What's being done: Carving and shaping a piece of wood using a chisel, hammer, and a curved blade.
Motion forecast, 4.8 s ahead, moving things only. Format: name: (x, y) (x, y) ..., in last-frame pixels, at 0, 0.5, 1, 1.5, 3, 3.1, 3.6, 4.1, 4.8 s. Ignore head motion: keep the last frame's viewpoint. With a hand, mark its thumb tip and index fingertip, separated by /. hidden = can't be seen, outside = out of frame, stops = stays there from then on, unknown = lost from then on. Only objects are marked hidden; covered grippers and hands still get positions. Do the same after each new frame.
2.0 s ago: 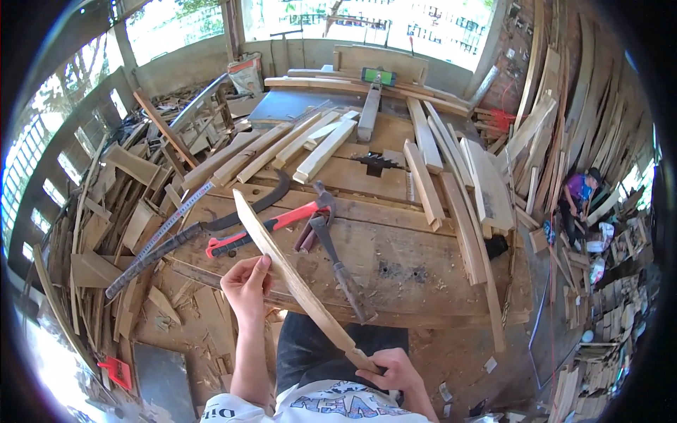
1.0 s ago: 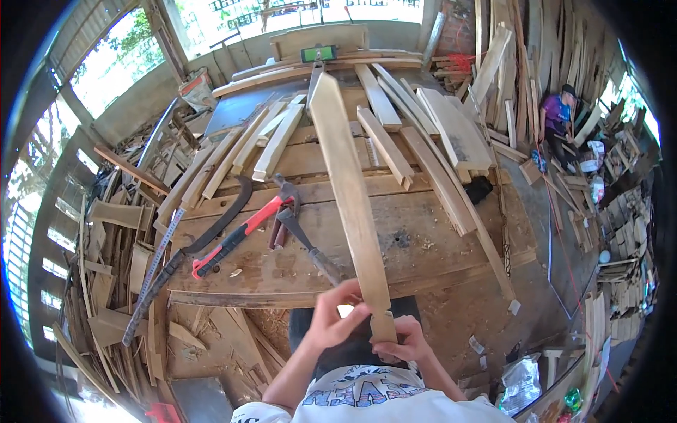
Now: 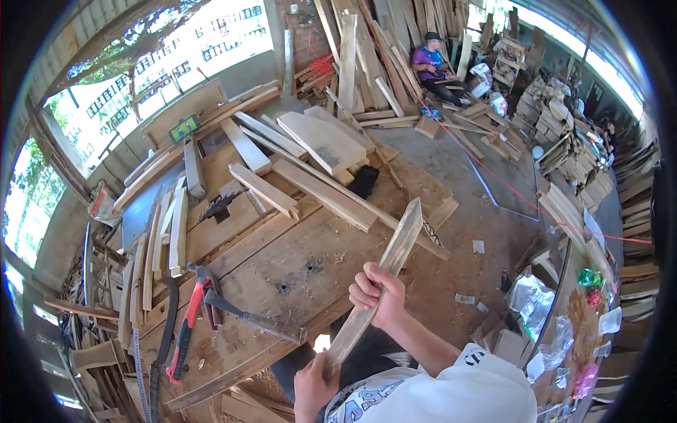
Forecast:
pointed notched wooden sword: (372, 296) (245, 282) (248, 274) (221, 285) (256, 299) (264, 294) (346, 291) (352, 364) (373, 374)
left hand: (339, 368)/(329, 359) (296, 377)/(287, 371) (292, 373)/(284, 368) (279, 377)/(273, 374) (285, 380)/(276, 371) (289, 379)/(277, 370) (320, 378)/(309, 376) (323, 414)/(313, 407) outside/(322, 416)
right hand: (375, 264)/(379, 283) (346, 387)/(343, 383) (339, 387)/(333, 381) (322, 384)/(317, 388) (329, 376)/(325, 379) (327, 372)/(324, 376) (323, 363)/(316, 351) (408, 304)/(404, 311) (435, 318)/(410, 306)

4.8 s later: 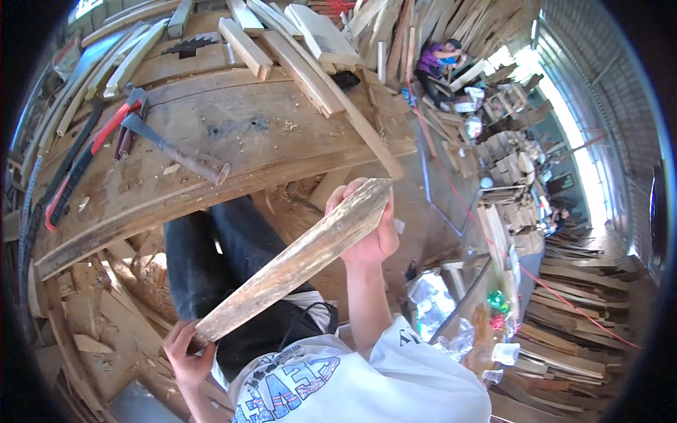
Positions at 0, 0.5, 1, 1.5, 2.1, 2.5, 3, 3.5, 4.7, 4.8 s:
pointed notched wooden sword: (284, 273) (272, 256) (275, 236) (234, 200) (205, 197) (219, 181) (227, 181) (218, 194) (245, 182) (247, 179)
left hand: (208, 345)/(199, 326) (204, 346)/(190, 335) (213, 313)/(202, 297) (189, 283)/(176, 268) (176, 281)/(166, 283) (180, 272)/(174, 276) (197, 271)/(191, 277) (186, 275)/(180, 279) (213, 273)/(199, 277) (214, 272)/(201, 276)
right hand: (392, 210)/(368, 182) (363, 182)/(346, 146) (369, 168)/(353, 153) (341, 113)/(325, 99) (270, 112)/(274, 106) (284, 99)/(282, 101) (279, 95)/(279, 97) (278, 111)/(276, 109) (321, 114)/(306, 98) (321, 114)/(305, 99)

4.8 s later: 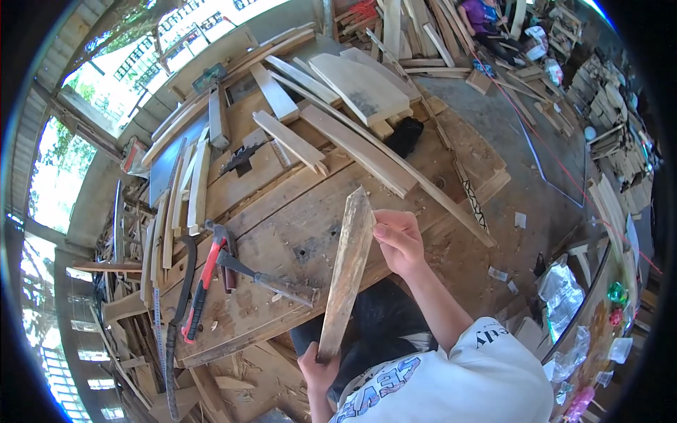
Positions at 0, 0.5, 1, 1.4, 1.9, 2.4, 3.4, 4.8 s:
pointed notched wooden sword: (342, 291) (340, 298) (319, 311) (320, 306) (329, 299) (334, 295) (333, 299) (312, 282)
left hand: (335, 350)/(325, 354) (331, 353)/(320, 360) (327, 350)/(318, 354) (330, 344)/(324, 350) (334, 342)/(326, 348) (337, 343)/(329, 342) (337, 343)/(333, 340) (337, 333)/(342, 305)
right hand: (383, 235)/(362, 222) (372, 241)/(357, 233) (327, 272)/(321, 261) (332, 251)/(310, 249) (316, 264)/(318, 250) (343, 239)/(338, 244) (347, 216)/(341, 212) (341, 301)/(333, 297)

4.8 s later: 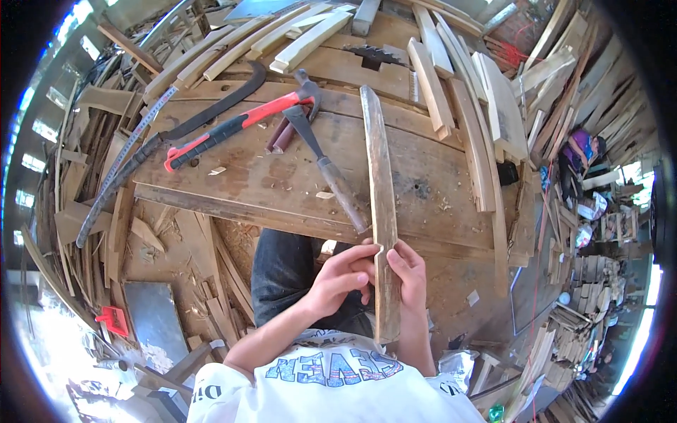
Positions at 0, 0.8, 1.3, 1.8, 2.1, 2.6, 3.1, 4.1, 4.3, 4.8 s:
pointed notched wooden sword: (384, 211) (379, 200) (384, 157) stops
wooden-handled chisel: (325, 165) (325, 165) (325, 165) (325, 165) (320, 172) (300, 210) (302, 157) (297, 168) (303, 174) (308, 180)
left hand: (365, 274)/(379, 251) (389, 306)/(384, 292) (337, 284)/(337, 279) (326, 244)/(353, 216) (331, 235)/(346, 218) (268, 306)/(270, 242) (204, 157)/(191, 137) (218, 140)/(207, 126) stops
right hand: (391, 248)/(378, 237) (391, 208)/(370, 193) (402, 212)/(409, 197) (380, 243)/(394, 215) (384, 238)/(394, 214) (289, 216)/(290, 196) (298, 164)/(314, 153) (279, 182)/(303, 165) (279, 187)/(302, 174) (286, 205)/(306, 184)

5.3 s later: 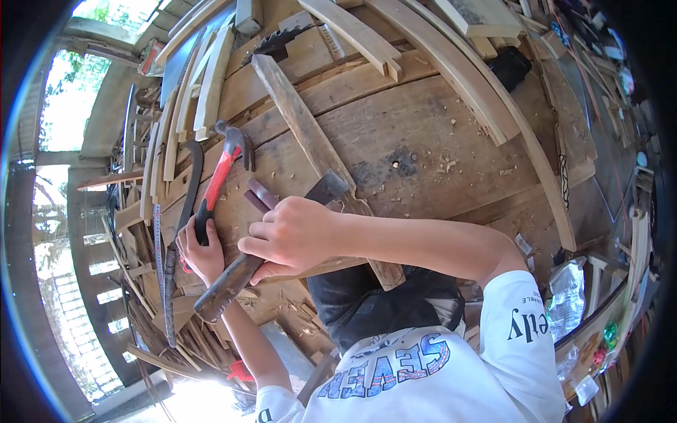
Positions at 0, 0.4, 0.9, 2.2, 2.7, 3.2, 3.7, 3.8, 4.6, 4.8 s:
wooden-handled chisel: (270, 241) (258, 227) (247, 210) (249, 206) (250, 201) (250, 194) (248, 193) (252, 191) (263, 177) (266, 171)
red and black claw hammer: (210, 194) (212, 191) (211, 189) (138, 363) (137, 360) (120, 359) (139, 328) (131, 345) (102, 380) (148, 324)
left hand: (209, 221)/(196, 218) (210, 223)/(195, 218) (206, 229)/(195, 221) (147, 374)/(164, 352) (139, 369)/(155, 345) (127, 365)/(145, 342) (158, 356)/(173, 333) (144, 352)/(158, 328) (91, 370)/(103, 349) (123, 327)/(145, 321)
right hand: (260, 281)/(260, 244) (243, 264)/(247, 227) (229, 240)/(236, 204) (236, 237)/(244, 203) (232, 232)/(242, 195) (235, 224)/(248, 191) (235, 221)/(243, 188) (239, 217)/(248, 185) (248, 209)/(251, 172) (254, 203)/(256, 165)

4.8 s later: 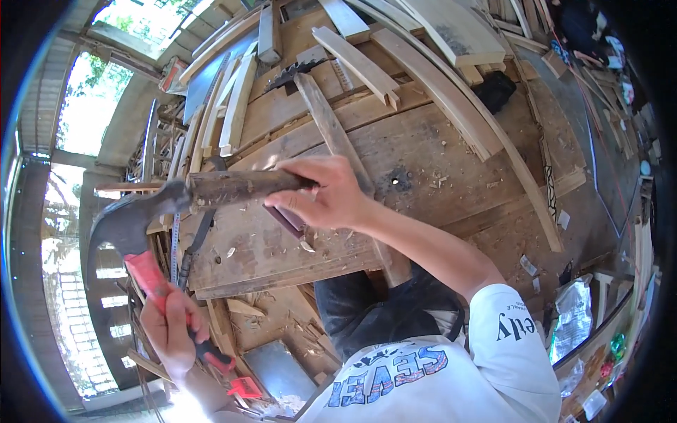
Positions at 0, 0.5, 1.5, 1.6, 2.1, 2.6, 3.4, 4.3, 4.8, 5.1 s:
wooden-handled chisel: (284, 182) (286, 181) (282, 197) (291, 188) (329, 127) (329, 146) (294, 166) (304, 182) (297, 184) (300, 188)
red and black claw hammer: (167, 298) (155, 297) (147, 314) (159, 306) (274, 291) (296, 320) (291, 321) (282, 317) (165, 347) (148, 340)
left hand: (141, 300)/(162, 300) (146, 287)/(166, 294) (140, 306)/(157, 298) (152, 303)/(168, 296) (279, 285)/(284, 288) (302, 309)/(308, 317) (294, 310)/(301, 318) (281, 310)/(292, 317) (158, 345)/(177, 327) (140, 332)/(164, 325)
right hand: (273, 205)/(277, 175) (271, 203)/(280, 177) (265, 220)/(279, 197) (267, 214)/(280, 193) (320, 150)/(315, 141) (337, 158)/(309, 150) (309, 172)/(278, 180) (319, 190)/(291, 190) (312, 195)/(284, 192) (316, 194)/(291, 193)

